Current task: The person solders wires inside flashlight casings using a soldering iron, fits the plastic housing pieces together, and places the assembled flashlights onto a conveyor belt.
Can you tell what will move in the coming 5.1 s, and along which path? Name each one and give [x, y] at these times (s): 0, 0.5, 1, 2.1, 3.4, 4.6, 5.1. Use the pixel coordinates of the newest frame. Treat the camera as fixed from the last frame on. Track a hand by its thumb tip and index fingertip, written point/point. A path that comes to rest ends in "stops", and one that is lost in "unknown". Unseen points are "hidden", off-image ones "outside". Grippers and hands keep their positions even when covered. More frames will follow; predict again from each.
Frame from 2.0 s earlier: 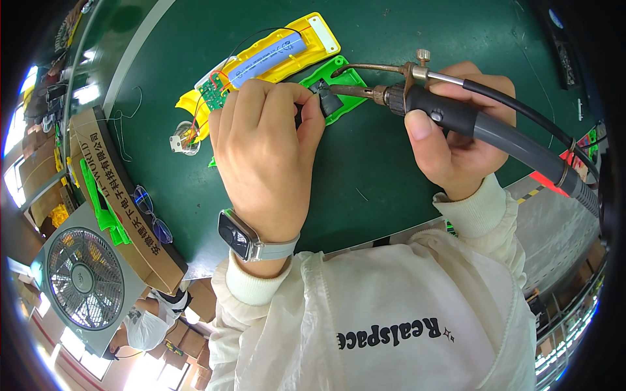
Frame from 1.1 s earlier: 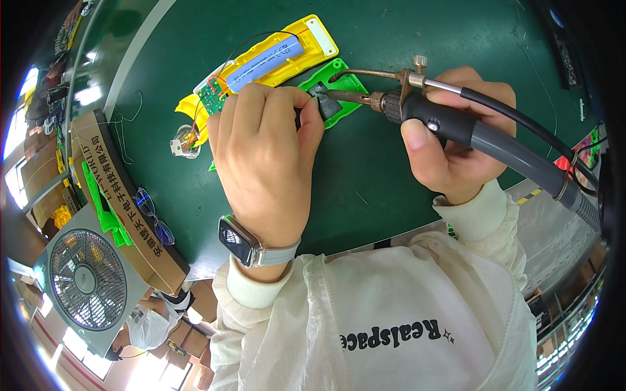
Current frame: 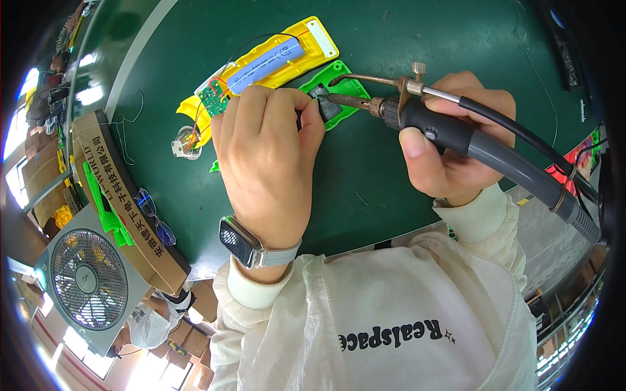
right hand: [385, 136]/[438, 91] [386, 136]/[436, 93] [383, 137]/[433, 95] [384, 143]/[429, 96] [389, 147]/[437, 101] stops

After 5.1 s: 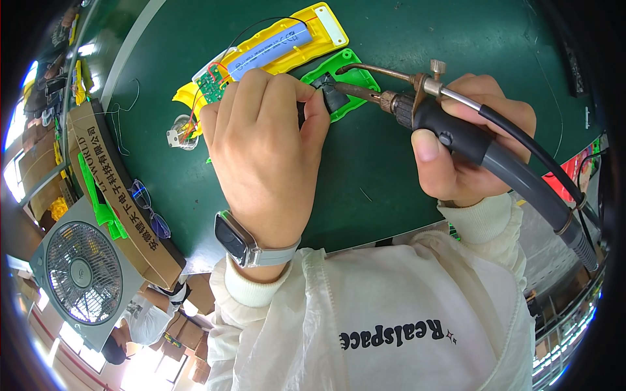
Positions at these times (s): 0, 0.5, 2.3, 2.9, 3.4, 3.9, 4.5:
soldering iron with solder feed tube: [454, 130] [453, 129] [454, 126] [471, 122] [483, 118] [484, 117] [523, 96]
right hand: [399, 142]/[453, 99] [400, 140]/[453, 94] [401, 141]/[455, 92] [415, 135]/[468, 85] [436, 126]/[487, 82] [441, 124]/[487, 80] [505, 113]/[542, 90]

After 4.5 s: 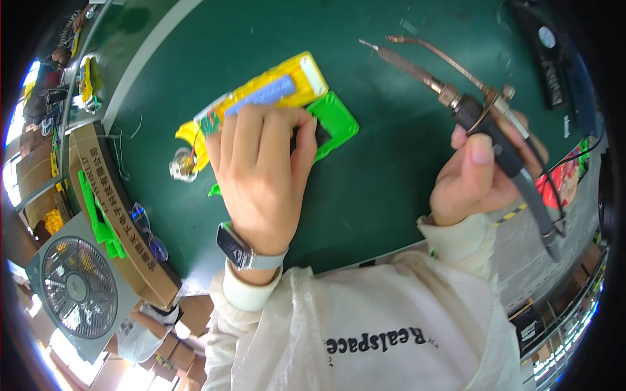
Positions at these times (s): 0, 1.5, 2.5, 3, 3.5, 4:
soldering iron with solder feed tube: [483, 127] [499, 5] [499, 5] [506, 20] [504, 89] [499, 96]
green flashlight casing half: [321, 132] [295, 159] [295, 159] [293, 153] [267, 124] [298, 135]
yellow flashlight casing half with battery and circuit board: [254, 98] [254, 98] [254, 98] [254, 98] [212, 119] [223, 126]
left hand: [302, 130]/[299, 127] [231, 188]/[219, 176] [232, 184]/[223, 173] [237, 173]/[222, 167] [250, 180]/[239, 188] [279, 221]/[275, 207]
right hand: [463, 146]/[505, 117] outside outside [480, 1]/[502, 11] [487, 73]/[503, 74] [485, 85]/[499, 79]

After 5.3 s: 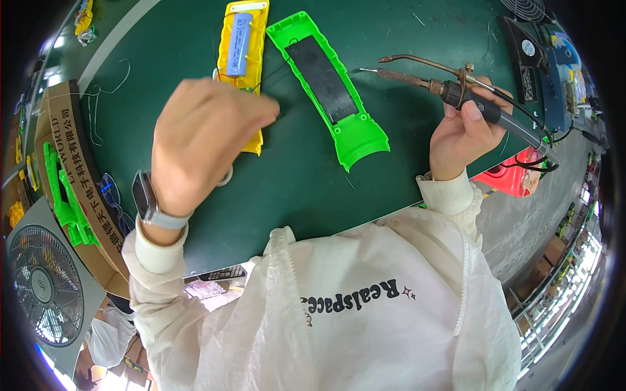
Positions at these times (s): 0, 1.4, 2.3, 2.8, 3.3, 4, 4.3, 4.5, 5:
soldering iron with solder feed tube: [475, 103] [451, 155] [450, 160] [467, 152] [468, 153] [466, 149] [463, 148] [455, 150] [447, 150]
left hand: [258, 132]/[264, 113] [328, 85]/[317, 80] [324, 97]/[321, 86] [313, 103]/[316, 91] [308, 104]/[315, 95] [312, 98]/[311, 84] [319, 92]/[321, 85] [316, 92]/[311, 86] [321, 98]/[315, 91]
right hand: [468, 99]/[481, 86] [430, 170]/[463, 136] [425, 172]/[449, 145] [447, 163]/[473, 137] [449, 158]/[474, 134] [447, 156]/[473, 130] [442, 155]/[468, 129] [431, 160]/[461, 130] [420, 161]/[452, 131]

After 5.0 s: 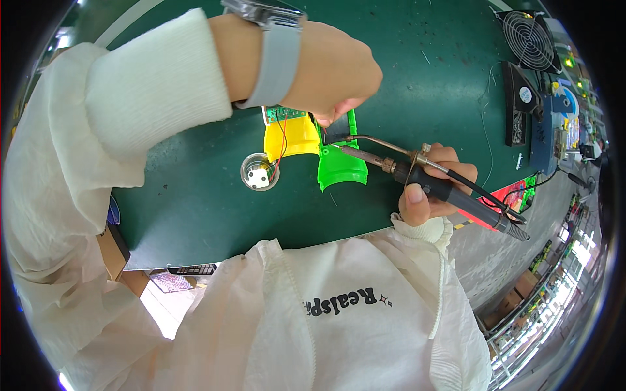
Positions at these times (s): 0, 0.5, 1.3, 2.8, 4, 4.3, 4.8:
soldering iron with solder feed tube: [428, 183] [428, 186] [412, 184] stops
right hand: [401, 190]/[436, 166] [398, 195]/[432, 169] [376, 189]/[411, 162] stops

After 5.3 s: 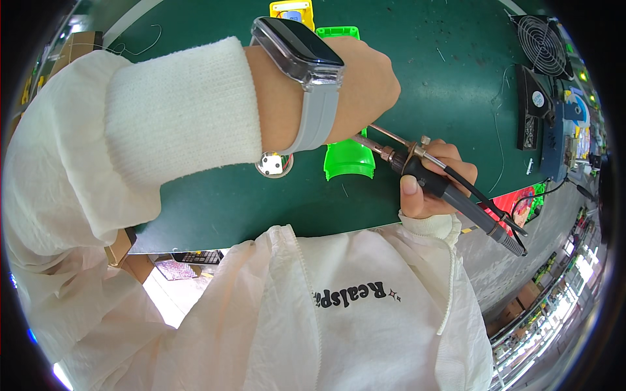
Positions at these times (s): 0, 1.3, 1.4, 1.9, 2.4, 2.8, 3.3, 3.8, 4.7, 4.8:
soldering iron with solder feed tube: [426, 177] [427, 177] [427, 176] [426, 177] [428, 180] [465, 188] [485, 184] [488, 178] [496, 159] [495, 157]
green flashlight casing half: [348, 155] [348, 155] [348, 155] [348, 155] [348, 155] [348, 155] [348, 155] [355, 119] [355, 104] [331, 102]
yellow flashlight casing half with battery and circuit board: [292, 13] [292, 13] [292, 13] [292, 13] [292, 13] [292, 13] [292, 13] [292, 13] [292, 13] [294, 88]
left hand: [339, 109]/[338, 103] [337, 99]/[336, 92] [338, 98]/[338, 92] [338, 98]/[339, 90] [337, 101]/[335, 94] [337, 102]/[332, 94] [319, 110]/[338, 100] [325, 114]/[342, 107] [318, 42]/[341, 40] [287, 35]/[321, 30]
right hand: [393, 182]/[428, 157] [394, 183]/[427, 159] [394, 183]/[427, 158] [396, 182]/[425, 160] [400, 187]/[430, 162] [459, 199]/[481, 179] [483, 188]/[496, 175] [487, 181]/[497, 170] [499, 159]/[501, 153] [497, 156]/[500, 150]

